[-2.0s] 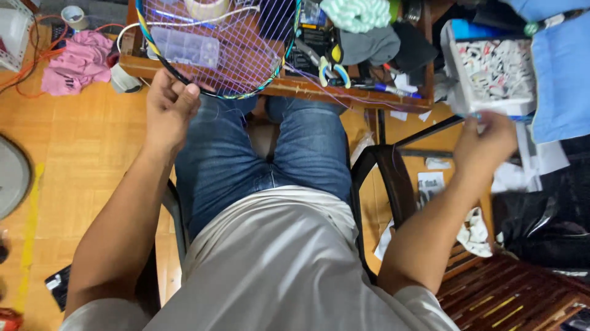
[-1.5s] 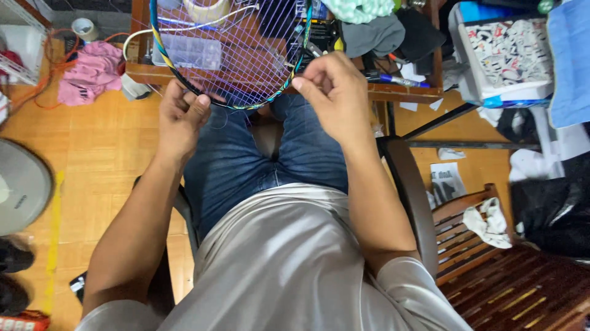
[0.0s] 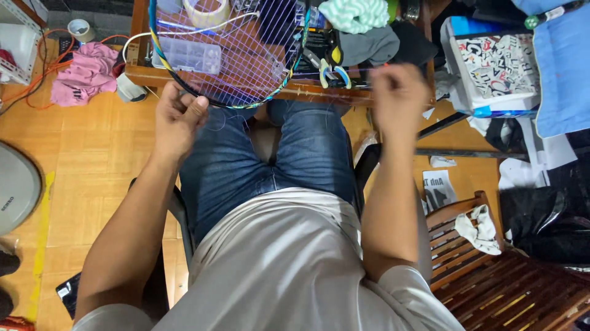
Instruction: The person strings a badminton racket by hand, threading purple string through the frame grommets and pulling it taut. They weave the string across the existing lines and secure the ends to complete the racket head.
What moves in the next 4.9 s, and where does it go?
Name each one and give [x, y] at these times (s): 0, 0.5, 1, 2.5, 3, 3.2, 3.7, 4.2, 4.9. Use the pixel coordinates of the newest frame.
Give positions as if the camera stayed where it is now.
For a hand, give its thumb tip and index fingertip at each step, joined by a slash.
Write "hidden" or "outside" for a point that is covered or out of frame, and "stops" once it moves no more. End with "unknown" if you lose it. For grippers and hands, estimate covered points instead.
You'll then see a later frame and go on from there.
badminton racket: [230, 46] [220, 40] [255, 59] [254, 42] [235, 38] [231, 39] [194, 43] [200, 46] [225, 54]
purple racket string: [304, 78] [300, 77] [253, 68] [281, 90] [281, 90] [293, 91] [281, 95] [271, 81] [273, 86]
left hand: [205, 98]/[196, 88] [202, 96]/[192, 88] [214, 103]/[206, 87] [222, 102]/[218, 101] [211, 98]/[209, 97] [208, 99]/[208, 98] [182, 85]/[182, 87] [190, 90]/[190, 96] [203, 96]/[204, 97]
right hand: [377, 75]/[378, 75] [467, 123]/[470, 119] [332, 101]/[317, 92] [310, 102]/[304, 106] [294, 99]/[298, 89] [310, 93]/[309, 92] [469, 93]/[464, 99] [368, 83]/[368, 78] [285, 83]/[293, 75]

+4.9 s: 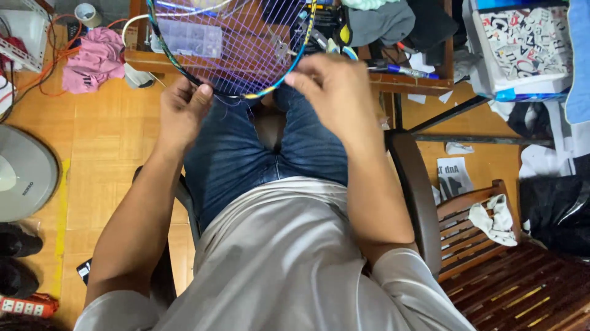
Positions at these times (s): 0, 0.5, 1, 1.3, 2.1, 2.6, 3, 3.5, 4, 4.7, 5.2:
badminton racket: [230, 41] [209, 39] [224, 38] [227, 40] [223, 36] [225, 47] [227, 36] [244, 52] [238, 40] [225, 31] [232, 32]
purple racket string: [278, 74] [305, 67] [287, 63] [315, 71] [282, 74] [318, 80] [290, 70] [313, 87] [302, 79] [313, 71] [231, 52]
left hand: [209, 85]/[210, 87] [194, 83]/[196, 85] [205, 82]/[206, 84] [205, 86]/[206, 89] [206, 88]/[207, 89] [202, 85]/[203, 91] [203, 81]/[204, 86] [209, 88]/[208, 90] [215, 92]/[216, 91] [208, 89]/[203, 80] [213, 91]/[194, 61]
right hand: [290, 71]/[299, 62] [475, 91]/[478, 93] [315, 62]/[321, 45] [365, 67]/[364, 65] [295, 78]/[302, 75] [482, 87]/[497, 77] [310, 72]/[315, 70] [511, 118]/[521, 106] [321, 78]/[324, 77] [501, 101]/[507, 102] [381, 61]/[381, 54]

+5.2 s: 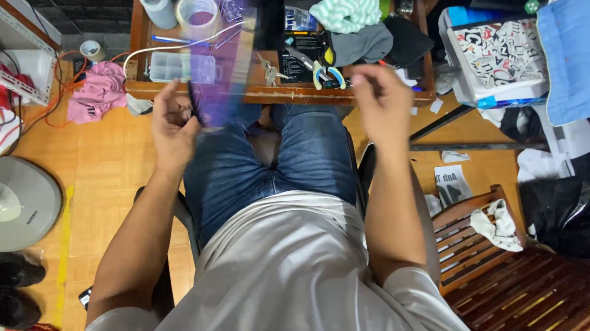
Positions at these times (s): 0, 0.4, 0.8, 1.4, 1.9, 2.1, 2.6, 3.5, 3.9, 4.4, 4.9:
badminton racket: [219, 60] [212, 61] [222, 57] [238, 30] [257, 38] [261, 42] [261, 41] [233, 50] [198, 51] [228, 52] [238, 60]
purple racket string: [219, 78] [257, 97] [264, 96] [276, 77] [282, 87] [288, 87] [290, 86] [277, 75] [301, 67] [279, 77] [308, 86]
left hand: [205, 115]/[185, 89] [196, 105]/[200, 103] [195, 101]/[201, 94] [211, 89]/[211, 90] [217, 86]/[217, 85] [220, 88]/[220, 89] [223, 88]/[222, 88] [200, 85]/[199, 86] [173, 79]/[173, 78] [196, 84]/[196, 84] [195, 84]/[194, 83]
right hand: [358, 78]/[358, 71] [284, 84]/[278, 78] [284, 85]/[281, 85] [298, 70]/[294, 70] [315, 83]/[306, 92] [312, 81]/[304, 92] [327, 71]/[321, 77] [295, 69]/[301, 67] [476, 111]/[479, 111] [293, 75]/[297, 68] [484, 130]/[489, 127]

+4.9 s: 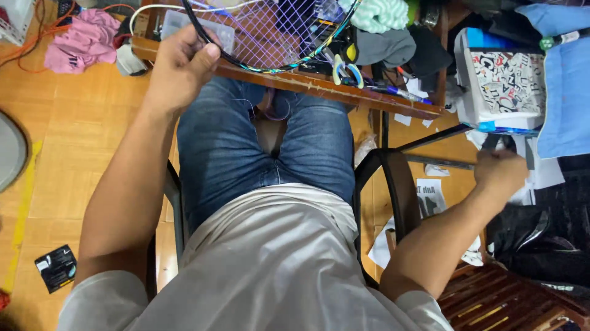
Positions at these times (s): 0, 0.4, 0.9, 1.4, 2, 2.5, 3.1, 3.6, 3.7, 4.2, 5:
badminton racket: [269, 29] [267, 25] [250, 23] [267, 19] [269, 30] [259, 20] [298, 41] [295, 39] [297, 35] [300, 23] [233, 20]
purple racket string: [323, 74] [311, 58] [323, 59] [327, 57] [321, 72] [316, 59] [296, 65] [316, 82] [317, 80] [324, 73] [329, 63]
left hand: [218, 47]/[216, 46] [219, 51]/[218, 51] [205, 44]/[204, 44] [217, 47]/[215, 45] [216, 51]/[218, 49] [217, 52]/[217, 46] [249, 67]/[236, 55] [255, 73]/[247, 67] [255, 75]/[251, 71] [254, 75]/[252, 72] [202, 45]/[198, 50]
right hand: [488, 148]/[493, 146] [332, 59]/[335, 57] [461, 122]/[466, 120] [370, 71]/[373, 72] [427, 94]/[430, 89] [392, 77]/[395, 74] [348, 87]/[340, 73] [338, 83]/[335, 82] [338, 79]/[336, 81] [338, 80]/[336, 77] [512, 111]/[507, 118]

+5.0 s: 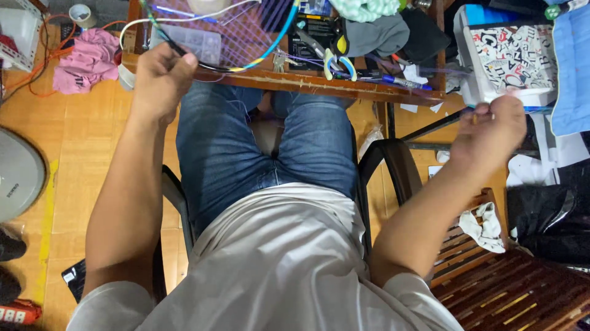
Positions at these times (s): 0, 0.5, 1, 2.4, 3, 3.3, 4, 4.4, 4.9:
badminton racket: [219, 29] [253, 32] [236, 31] [229, 23] [254, 34] [242, 33] [258, 33] [245, 29] [251, 22]
purple racket string: [318, 63] [290, 69] [307, 87] [310, 71] [291, 71] [308, 79] [314, 86] [310, 78] [316, 70]
left hand: [191, 56]/[188, 62] [216, 68]/[215, 69] [202, 59]/[200, 62] [196, 59]/[197, 62] [210, 68]/[212, 64] [203, 61]/[204, 61] [215, 68]/[215, 68] [204, 61]/[205, 62] [219, 76]/[213, 58]
right hand: [507, 96]/[503, 104] [298, 70]/[306, 76] [472, 103]/[479, 99] [434, 77]/[436, 72] [303, 73]/[308, 72] [441, 99]/[448, 100] [353, 86]/[360, 87] [466, 128]/[474, 128] [420, 95]/[426, 92]

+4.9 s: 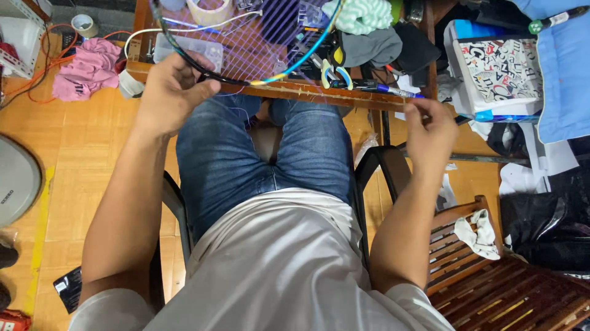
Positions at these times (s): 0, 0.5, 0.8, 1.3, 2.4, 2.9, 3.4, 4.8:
badminton racket: [246, 35] [264, 40] [253, 37] [245, 34] [265, 19] [254, 10] [201, 22] [232, 27]
purple racket string: [309, 81] [301, 82] [273, 92] [274, 83] [292, 73] [294, 71] [300, 53] [290, 90]
left hand: [215, 86]/[209, 69] [235, 93]/[217, 62] [224, 80]/[206, 49] [216, 76]/[219, 96] [228, 81]/[228, 71] [217, 67]/[219, 71] [172, 46]/[176, 53] [197, 65]/[200, 70]
right hand: [409, 106]/[414, 103] [377, 96]/[379, 89] [372, 96]/[372, 90] [318, 76]/[308, 65] [316, 80]/[313, 77] [332, 86]/[325, 90] [487, 116]/[498, 116] [294, 77]/[300, 79]

